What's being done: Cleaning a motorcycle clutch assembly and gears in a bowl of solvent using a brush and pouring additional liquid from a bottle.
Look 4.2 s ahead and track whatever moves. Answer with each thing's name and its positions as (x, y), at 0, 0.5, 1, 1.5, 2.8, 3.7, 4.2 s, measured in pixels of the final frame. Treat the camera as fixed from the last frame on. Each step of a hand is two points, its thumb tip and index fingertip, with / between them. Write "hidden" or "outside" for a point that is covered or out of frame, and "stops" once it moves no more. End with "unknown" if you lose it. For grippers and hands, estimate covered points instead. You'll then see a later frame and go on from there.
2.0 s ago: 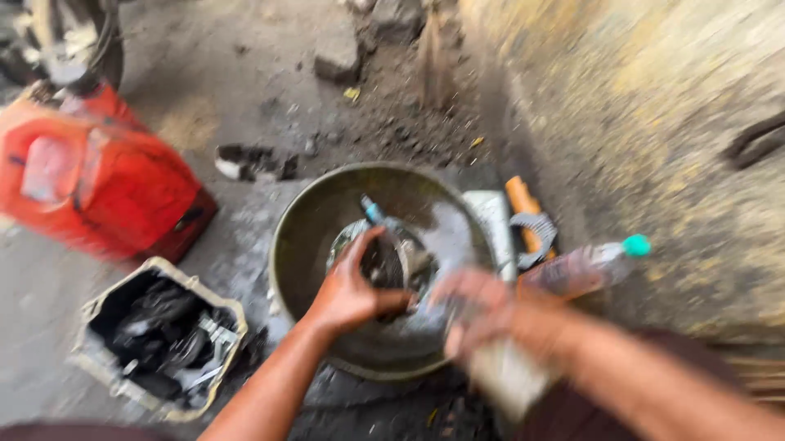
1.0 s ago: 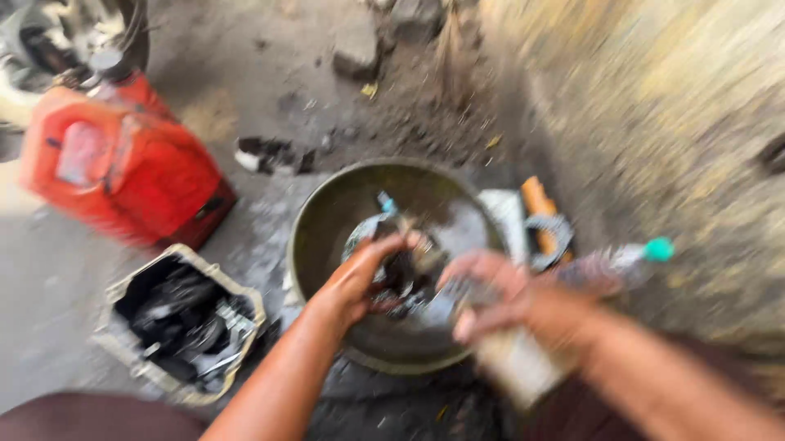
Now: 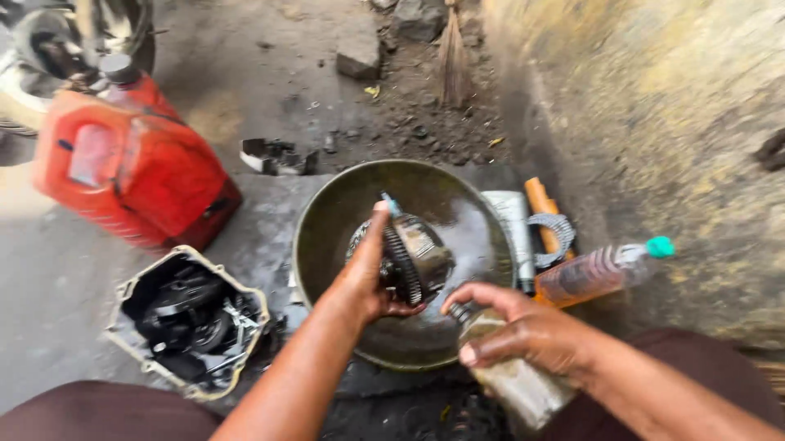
metal clutch basket with gear ring: (411, 260) (405, 257) (415, 248) (413, 242) (377, 256) (379, 272) (377, 254)
grimy uncapped solvent bottle: (513, 367) (505, 330) (527, 354) (504, 323) (517, 350) (495, 351) (461, 349)
left hand: (380, 205)/(404, 238) (440, 268)/(392, 219) (391, 214)/(394, 233) (374, 209)/(406, 246) (349, 201)/(393, 221) (412, 247)/(402, 242) (403, 233)/(402, 224)
right hand: (461, 356)/(440, 310) (459, 317)/(442, 275) (473, 344)/(455, 308) (452, 311)/(437, 271) (476, 331)/(453, 290) (457, 338)/(436, 288) (429, 330)/(414, 283)

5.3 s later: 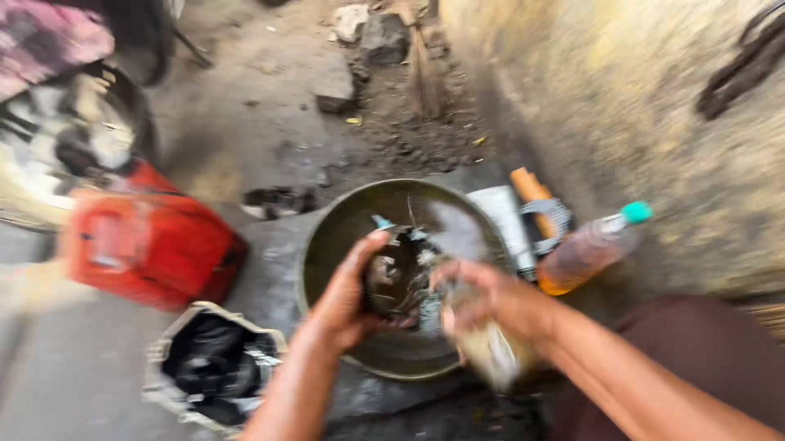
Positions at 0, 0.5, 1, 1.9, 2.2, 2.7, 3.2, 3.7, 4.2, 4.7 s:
metal clutch basket with gear ring: (392, 276) (376, 227) (302, 265) (356, 259) (336, 254) (344, 256) (354, 256) (316, 120) (358, 273) (365, 280)
grimy uncapped solvent bottle: (485, 337) (597, 201) (611, 296) hidden hidden hidden hidden hidden hidden hidden
left hand: (377, 237)/(400, 244) (381, 241)/(357, 185) (321, 277)/(276, 221) (364, 272)/(328, 210) (341, 265)/(308, 205) (358, 268)/(318, 207) (367, 260)/(321, 207) (300, 165)/(311, 147) (385, 271)/(350, 236) (353, 264)/(355, 252)
right hand: (452, 326)/(434, 289) (554, 197)/(614, 137) (575, 297)/(617, 263) (556, 305)/(555, 286) (577, 330)/(553, 305) (545, 290)/(538, 273) (464, 200)/(451, 169) (481, 201)/(491, 173) (485, 192)/(497, 170) (479, 206)/(488, 184)

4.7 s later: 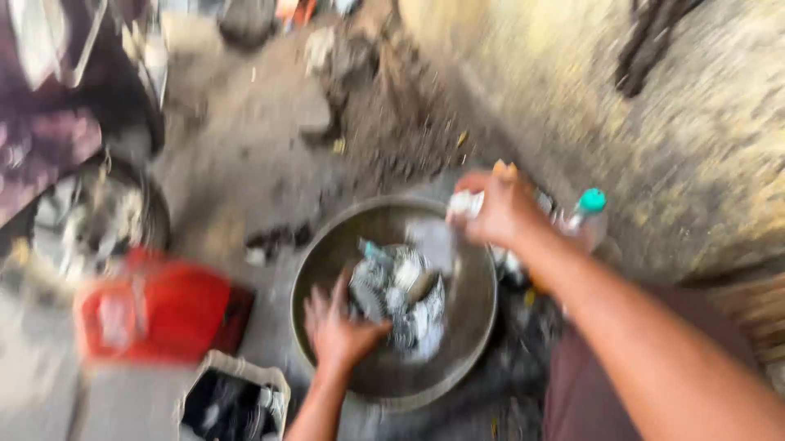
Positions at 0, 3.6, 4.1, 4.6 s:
metal clutch basket with gear ring: (356, 306) outside outside outside
left hand: (338, 294)/(343, 280) outside outside outside

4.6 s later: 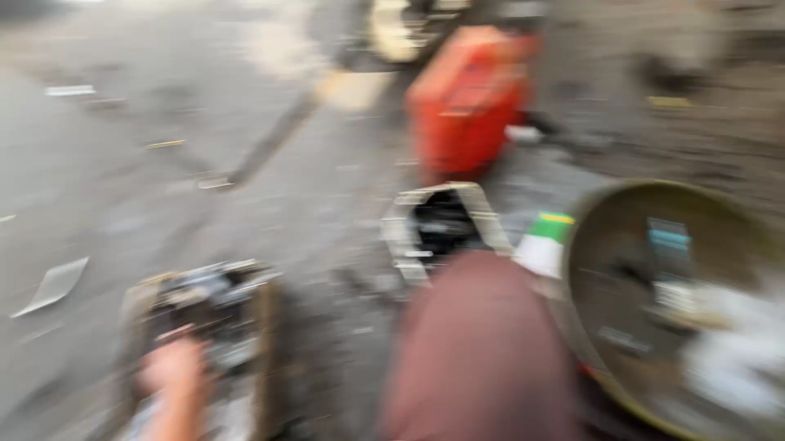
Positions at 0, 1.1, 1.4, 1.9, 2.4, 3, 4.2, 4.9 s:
teal-handled brush: (671, 272) (759, 320) (751, 323) (754, 328) (768, 345) (734, 343) (741, 339) (749, 333)
black bent metal plate: hidden (735, 318) (702, 321) (727, 333) (735, 330) (703, 338) (671, 317) (692, 320)
left hand: (261, 305)/(267, 310) (728, 322)/(718, 300) (710, 318)/(685, 303) (742, 313)/(738, 308) (739, 302)/(751, 322) (711, 310)/(711, 319) (671, 295)/(677, 303) (704, 296)/(705, 290)

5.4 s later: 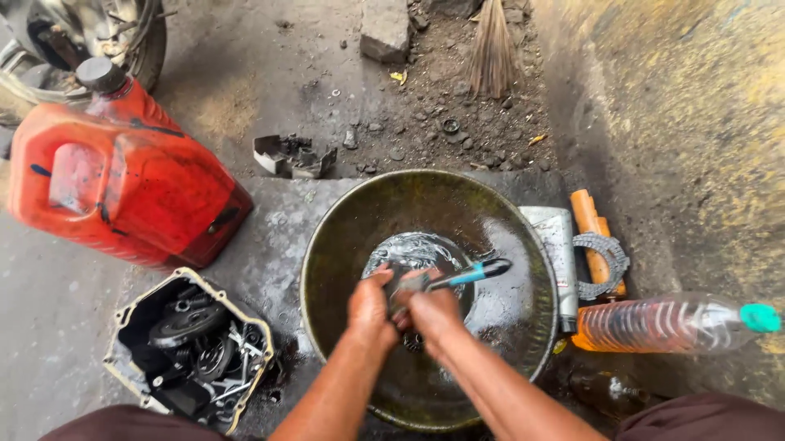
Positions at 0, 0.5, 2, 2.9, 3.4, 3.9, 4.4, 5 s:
teal-handled brush: (451, 279) (446, 280) (430, 260) (457, 262) (441, 245) (461, 276) (448, 262) (472, 247)
black bent metal plate: (395, 298) (404, 292) (401, 302) (399, 289) (399, 305) (390, 299) (406, 304) (411, 309)
left hand: (387, 272)/(390, 261) (390, 275)/(395, 262) (393, 284)/(412, 291) (391, 269)/(410, 279) (387, 279)/(406, 287) (390, 278)/(400, 290) (392, 273)/(403, 286) (402, 266)/(409, 269)
right hand: (402, 294)/(407, 279) (409, 286)/(411, 276) (411, 297)/(434, 289) (445, 284)/(450, 281) (407, 290)/(413, 276) (453, 281)/(462, 271) (415, 288)/(419, 277) (439, 267)/(445, 260)

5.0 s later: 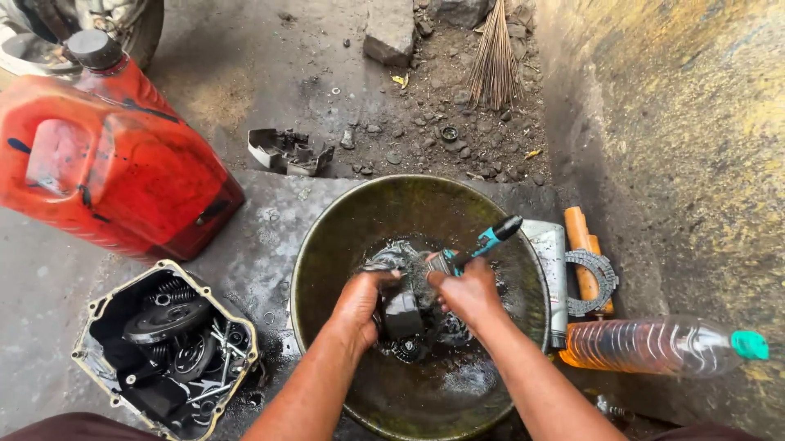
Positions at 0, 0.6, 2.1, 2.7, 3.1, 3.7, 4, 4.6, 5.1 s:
teal-handled brush: (466, 255) (445, 271) (458, 277) (473, 259) (473, 252) (451, 263) (459, 268) (456, 259) (444, 254)
black bent metal plate: (401, 314) (390, 306) (390, 317) (399, 290) (420, 316) (395, 314) (394, 311) (392, 305) (399, 309)
left hand: (395, 269)/(403, 273) (380, 273)/(394, 277) (382, 288)/(397, 291) (404, 297)/(404, 283) (408, 285)/(416, 286) (396, 282)/(410, 284) (384, 266)/(407, 278) (384, 271)/(402, 281) (383, 277)/(403, 287)
right hand: (432, 273)/(438, 266) (412, 288)/(416, 285) (410, 305)/(409, 288) (433, 280)/(436, 282) (419, 276)/(424, 277) (419, 282)/(423, 276) (410, 283)/(412, 278) (438, 289)/(451, 287) (405, 285)/(413, 274)

